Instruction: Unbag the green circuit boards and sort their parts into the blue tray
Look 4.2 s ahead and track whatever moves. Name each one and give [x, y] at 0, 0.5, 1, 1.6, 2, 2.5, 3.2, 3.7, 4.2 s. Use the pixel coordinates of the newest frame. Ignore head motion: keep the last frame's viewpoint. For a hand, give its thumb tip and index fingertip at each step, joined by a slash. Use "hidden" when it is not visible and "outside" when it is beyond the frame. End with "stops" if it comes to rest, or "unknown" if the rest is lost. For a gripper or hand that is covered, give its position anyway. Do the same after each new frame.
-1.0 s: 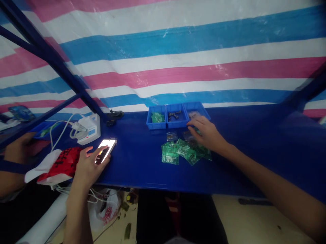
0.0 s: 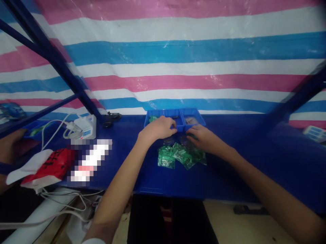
bagged green circuit board: [178, 150] [178, 150] [178, 150] [177, 146] [183, 136] [181, 129] [182, 124] [181, 129] [171, 118]
left hand: [176, 130]/[176, 129] [180, 137]/[182, 134] [179, 137]/[178, 137] [176, 155]/[173, 144] [181, 143]/[184, 132] [180, 132]/[178, 129] [178, 130]/[182, 122] [183, 137]/[182, 125] [168, 121]/[173, 114]
right hand: [187, 136]/[185, 135] [192, 138]/[187, 137] [190, 136]/[185, 135] [179, 147]/[182, 145] [185, 130]/[187, 131] [183, 131]/[184, 135] [191, 123]/[185, 127] [188, 127]/[185, 122] [185, 132]/[182, 120]

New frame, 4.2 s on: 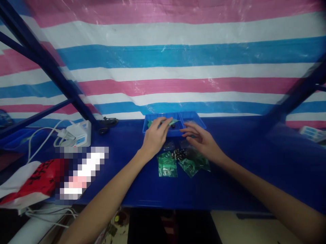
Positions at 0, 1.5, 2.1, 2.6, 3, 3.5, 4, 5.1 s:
bagged green circuit board: [172, 123] [154, 126] stops
small clear plastic bag: [185, 146] [183, 144] [183, 136] [184, 136] [183, 136] [185, 138] [182, 131] hidden
left hand: [169, 127]/[173, 119] [179, 143]/[180, 141] [180, 142]/[182, 131] [181, 140]/[182, 137] [180, 138]/[182, 131] [181, 140]/[184, 134] [181, 137]/[183, 125] [177, 143]/[178, 141]
right hand: [187, 138]/[184, 125] [186, 146]/[181, 142] [188, 135]/[187, 138] [186, 136]/[185, 132] [185, 138]/[185, 140] [187, 134]/[190, 140] [189, 132]/[186, 130] [188, 142]/[187, 142]

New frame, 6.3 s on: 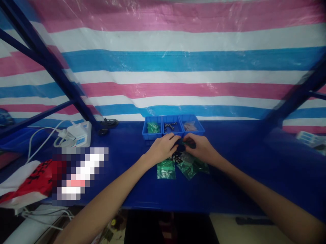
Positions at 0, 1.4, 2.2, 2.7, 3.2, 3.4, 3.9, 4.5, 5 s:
bagged green circuit board: [185, 159] [184, 138] [182, 137] [181, 130] [178, 128] [177, 129] [160, 124] [156, 123] [154, 123]
left hand: [177, 145]/[181, 139] [179, 139]/[179, 137] [184, 147]/[182, 134] [177, 138]/[178, 124] [179, 135]/[177, 131] [179, 135]/[175, 136] [160, 125]/[161, 123] [165, 130]/[159, 128] [165, 130]/[160, 125]
right hand: [186, 146]/[184, 142] [187, 134]/[183, 137] [187, 135]/[188, 146] [187, 134]/[180, 135] [189, 136]/[182, 132] [188, 136]/[182, 135] [183, 144]/[178, 142] [181, 151]/[179, 152] [178, 151]/[178, 152]

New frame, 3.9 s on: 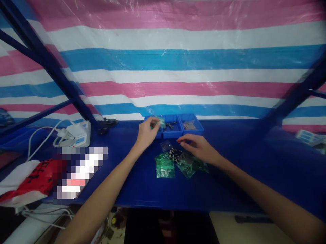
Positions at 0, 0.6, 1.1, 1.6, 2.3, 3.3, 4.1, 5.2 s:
bagged green circuit board: [159, 123] [155, 123] [153, 123] [153, 126] stops
small black component: hidden hidden hidden [178, 146] [179, 143] [180, 142] [180, 140] [181, 137]
left hand: [160, 125]/[160, 122] [164, 129]/[158, 127] [164, 129]/[159, 124] [176, 142]/[176, 142] [178, 145]/[177, 144] [180, 144]/[179, 140] [179, 141]/[178, 140] [179, 139]/[183, 136]
right hand: [182, 143]/[177, 142] [180, 151]/[178, 151] [178, 150]/[177, 151] [180, 148]/[180, 151] [180, 142]/[180, 144] stops

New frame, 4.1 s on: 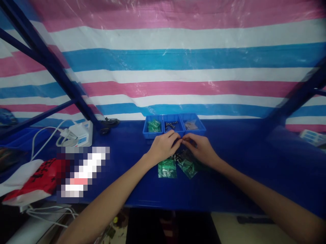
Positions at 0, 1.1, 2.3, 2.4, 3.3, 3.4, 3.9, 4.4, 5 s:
left hand: [181, 141]/[180, 140] [181, 139]/[184, 136] [184, 139]/[182, 142] [183, 138]/[181, 142] [172, 146]/[176, 146] [171, 146]/[176, 146] [174, 149]/[177, 148] [174, 148]/[179, 147] [176, 145]/[178, 143]
right hand: [183, 141]/[182, 142] [184, 140]/[184, 143] [184, 142]/[182, 142] [184, 142]/[182, 141] [182, 148]/[180, 148] stops

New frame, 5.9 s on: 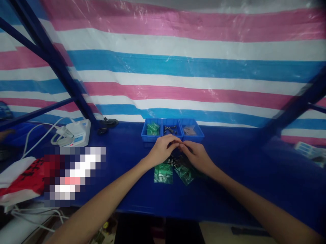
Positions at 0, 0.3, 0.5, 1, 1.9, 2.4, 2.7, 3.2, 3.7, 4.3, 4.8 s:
small clear bag of dark parts: hidden hidden hidden hidden hidden [169, 150] [169, 148] [177, 141] [177, 145] stops
left hand: [178, 143]/[183, 144] [179, 143]/[181, 143] [178, 142]/[181, 143] [180, 143]/[181, 142] [174, 142]/[172, 141] [167, 153]/[164, 149] [164, 149]/[164, 148] [173, 143]/[177, 138] [174, 142]/[178, 138] [177, 144]/[176, 143] [178, 148]/[178, 140]
right hand: [181, 145]/[180, 151] [180, 145]/[179, 150] [179, 147]/[179, 151] [181, 144]/[179, 148] [179, 136]/[178, 136] [177, 152]/[174, 153] [176, 155]/[174, 157] [182, 147]/[179, 139] [181, 145]/[179, 144] [183, 142]/[180, 142] [181, 142]/[180, 145]

